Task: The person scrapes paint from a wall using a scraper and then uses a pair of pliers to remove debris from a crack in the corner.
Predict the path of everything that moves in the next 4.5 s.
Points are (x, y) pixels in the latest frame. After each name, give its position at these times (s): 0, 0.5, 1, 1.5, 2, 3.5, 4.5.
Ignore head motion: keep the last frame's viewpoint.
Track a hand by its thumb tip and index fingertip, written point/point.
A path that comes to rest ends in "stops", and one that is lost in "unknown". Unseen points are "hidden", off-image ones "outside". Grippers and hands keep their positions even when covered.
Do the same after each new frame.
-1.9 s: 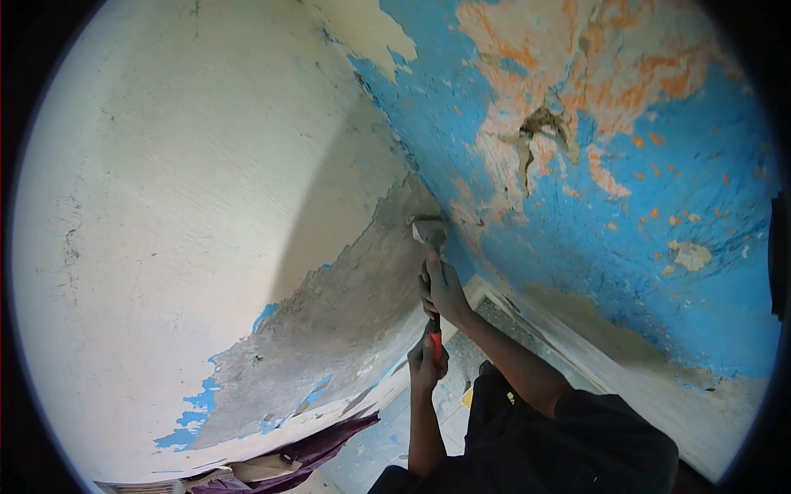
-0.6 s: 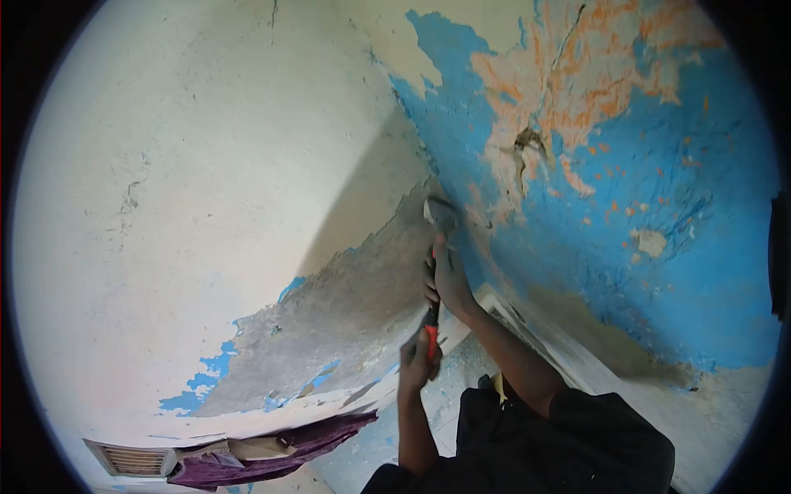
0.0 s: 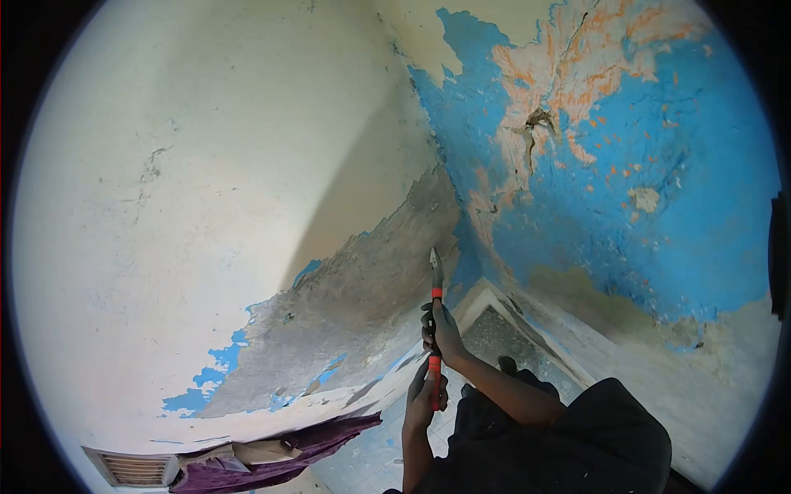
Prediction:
long scraper with red and black handle: (436, 327) (435, 325) (447, 308) (447, 306) (447, 303) (446, 300) (440, 303)
left hand: (432, 371)/(433, 357) (426, 368)/(436, 352) (438, 348)/(446, 336) (434, 344)/(446, 340) (433, 341)/(446, 337) (432, 336)/(447, 343) (424, 342)/(439, 348)
right hand: (437, 300)/(424, 310) (436, 290)/(426, 305) (445, 275)/(439, 293) (448, 268)/(441, 286) (447, 268)/(441, 286) (450, 265)/(445, 285) (439, 268)/(435, 292)

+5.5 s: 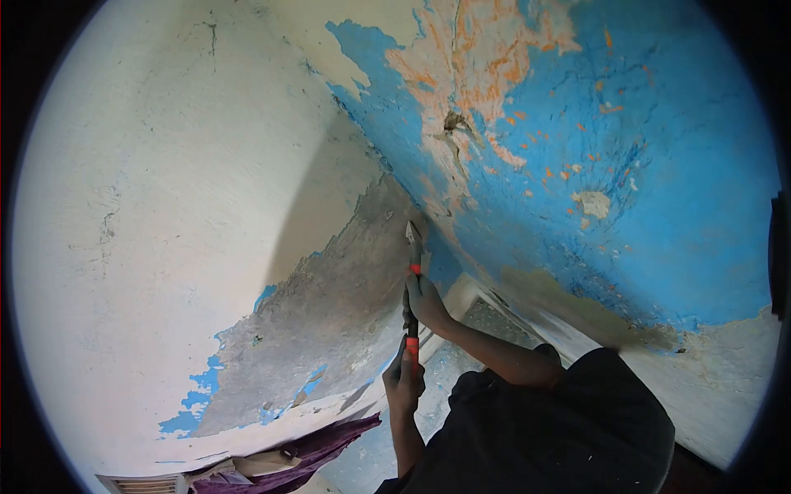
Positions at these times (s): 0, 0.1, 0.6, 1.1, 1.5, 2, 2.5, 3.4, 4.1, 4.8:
long scraper with red and black handle: (413, 306) (418, 294) (419, 297) (424, 294) (432, 290) (423, 293) (427, 291) (424, 286) (413, 312) (415, 329)
left hand: (408, 348)/(418, 345) (408, 341)/(421, 341) (410, 338)/(424, 345) (421, 334)/(434, 338) (436, 329)/(449, 321) (428, 325)/(444, 318) (428, 325)/(448, 327) (429, 326)/(451, 321) (414, 365)/(409, 348) (422, 374)/(417, 364)
right hand: (410, 267)/(410, 284) (414, 261)/(414, 277) (418, 261)/(411, 278) (418, 254)/(415, 274) (423, 255)/(424, 274) (409, 253)/(412, 271) (413, 258)/(418, 275) (402, 245)/(410, 268) (408, 263)/(403, 284) (410, 296)/(402, 299)

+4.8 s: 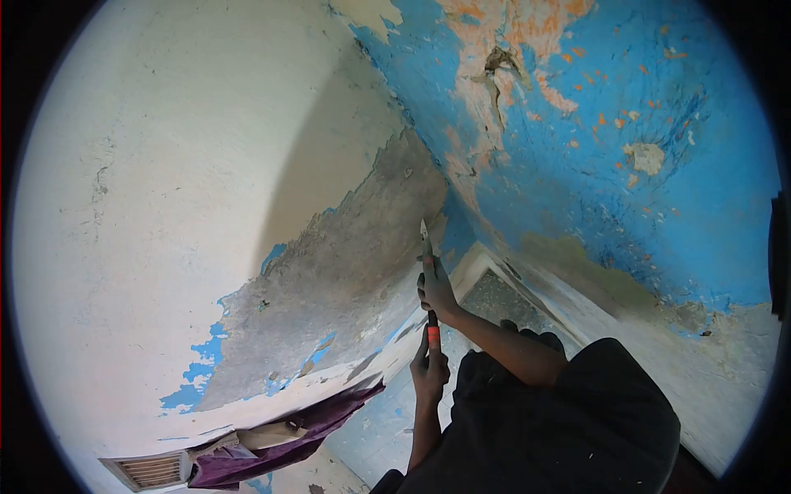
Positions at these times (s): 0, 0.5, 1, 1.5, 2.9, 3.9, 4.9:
long scraper with red and black handle: (430, 296) (431, 294) (428, 297) (428, 298) (453, 276) stops
left hand: (435, 344)/(430, 333) (436, 338)/(429, 328) (430, 342)/(425, 332) (431, 339)/(427, 331) (485, 304)/(483, 299) (491, 296)/(490, 290) (495, 291)/(487, 282)
right hand: (426, 261)/(417, 264) (429, 255)/(420, 260) (426, 256)/(420, 265) (426, 258)/(418, 268) (433, 256)/(438, 250) stops

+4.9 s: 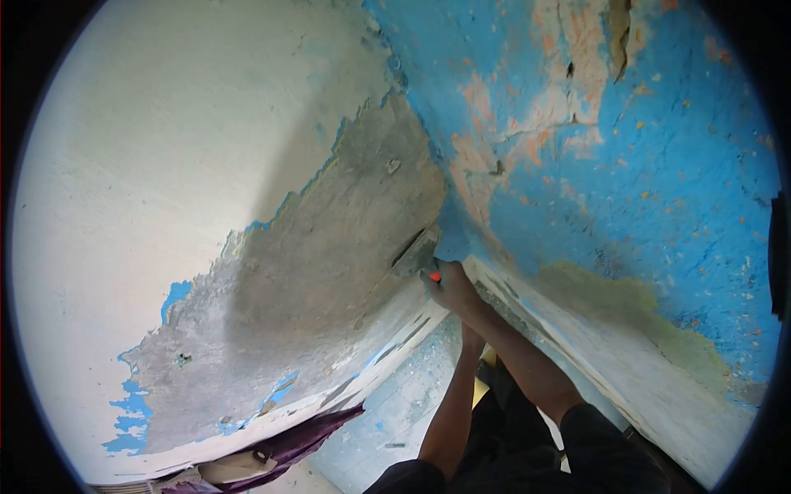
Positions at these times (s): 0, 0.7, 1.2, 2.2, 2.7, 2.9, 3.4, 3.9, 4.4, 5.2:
long scraper with red and black handle: (447, 294) (446, 305) (418, 327) (421, 323) (418, 331) (417, 331) (422, 327) (420, 326) (420, 322) (431, 307)
left hand: (493, 317)/(484, 305) (470, 340)/(471, 354) (412, 383)/(407, 364) (414, 379)/(408, 361) (414, 386)/(408, 367) (410, 389)/(406, 369) (414, 385)/(412, 365) (412, 383)/(407, 364) (412, 380)/(406, 362) (419, 365)/(416, 352)
right hand: (424, 278)/(429, 269) (420, 275)/(426, 279) (432, 272)/(418, 309) (434, 270)/(416, 286) (431, 274)/(416, 290) (431, 265)/(414, 283) (424, 269)/(413, 287) (425, 259)/(415, 275) (423, 259)/(412, 275) (434, 251)/(426, 264)

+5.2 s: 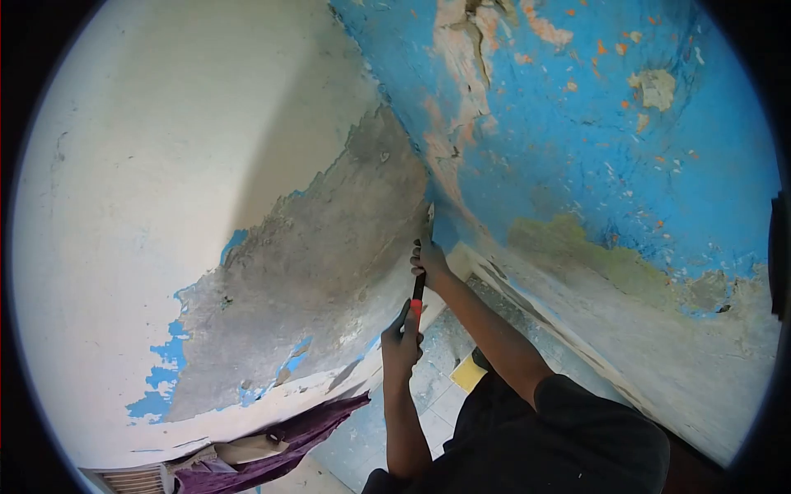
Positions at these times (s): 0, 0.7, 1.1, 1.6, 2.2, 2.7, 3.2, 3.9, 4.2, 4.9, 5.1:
left hand: (413, 314)/(411, 309) (421, 313)/(417, 308) (413, 329)/(412, 322) (417, 328)/(417, 319) (421, 317)/(423, 311) (419, 312)/(427, 313) (423, 304)/(427, 303) (425, 312)/(429, 307) (425, 307)/(431, 302) (428, 306)/(431, 301) (423, 326)/(429, 318)
right hand: (422, 229)/(417, 241) (421, 232)/(419, 251) (410, 240)/(408, 257) (409, 232)/(410, 246) (415, 223)/(419, 236) (415, 225)/(419, 240) (421, 216)/(426, 231) (417, 223)/(424, 240) (417, 222)/(422, 238) (417, 222)/(422, 241) (418, 236)/(412, 252)

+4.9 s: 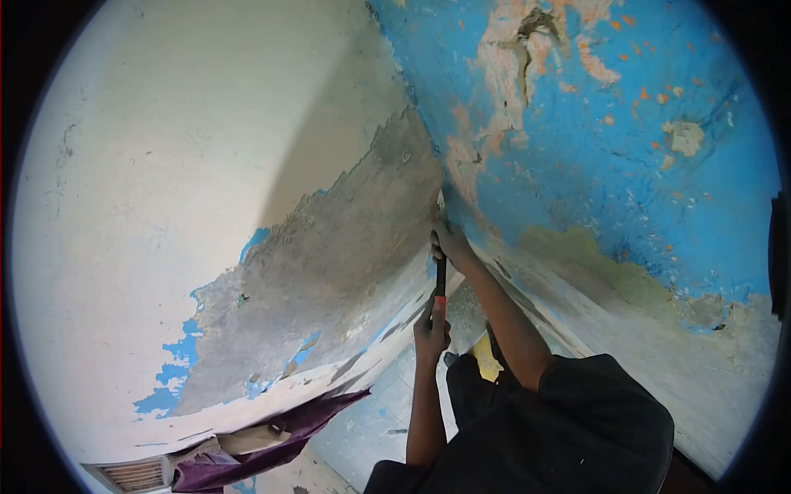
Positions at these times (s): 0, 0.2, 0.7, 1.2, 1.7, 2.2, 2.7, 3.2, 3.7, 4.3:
long scraper with red and black handle: (441, 266) (434, 281) (440, 276) (434, 269) (441, 266) (441, 268) (436, 275) (431, 275) (425, 276) (435, 268)
left hand: (439, 305)/(441, 298) (433, 323)/(438, 315) (434, 323)/(438, 307) (424, 311)/(428, 297) (430, 314)/(435, 303) (432, 320)/(439, 307) (432, 315)/(434, 303) (422, 318)/(426, 305) (408, 320)/(419, 308) (417, 311)/(422, 301)
right hand: (430, 220)/(433, 240) (431, 235)/(424, 250) (441, 238)/(427, 251) (436, 232)/(426, 246) (438, 229)/(428, 245) (440, 226)/(429, 243) (432, 238)/(421, 256) (428, 233)/(417, 252) (427, 231)/(416, 248) (435, 228)/(427, 246)

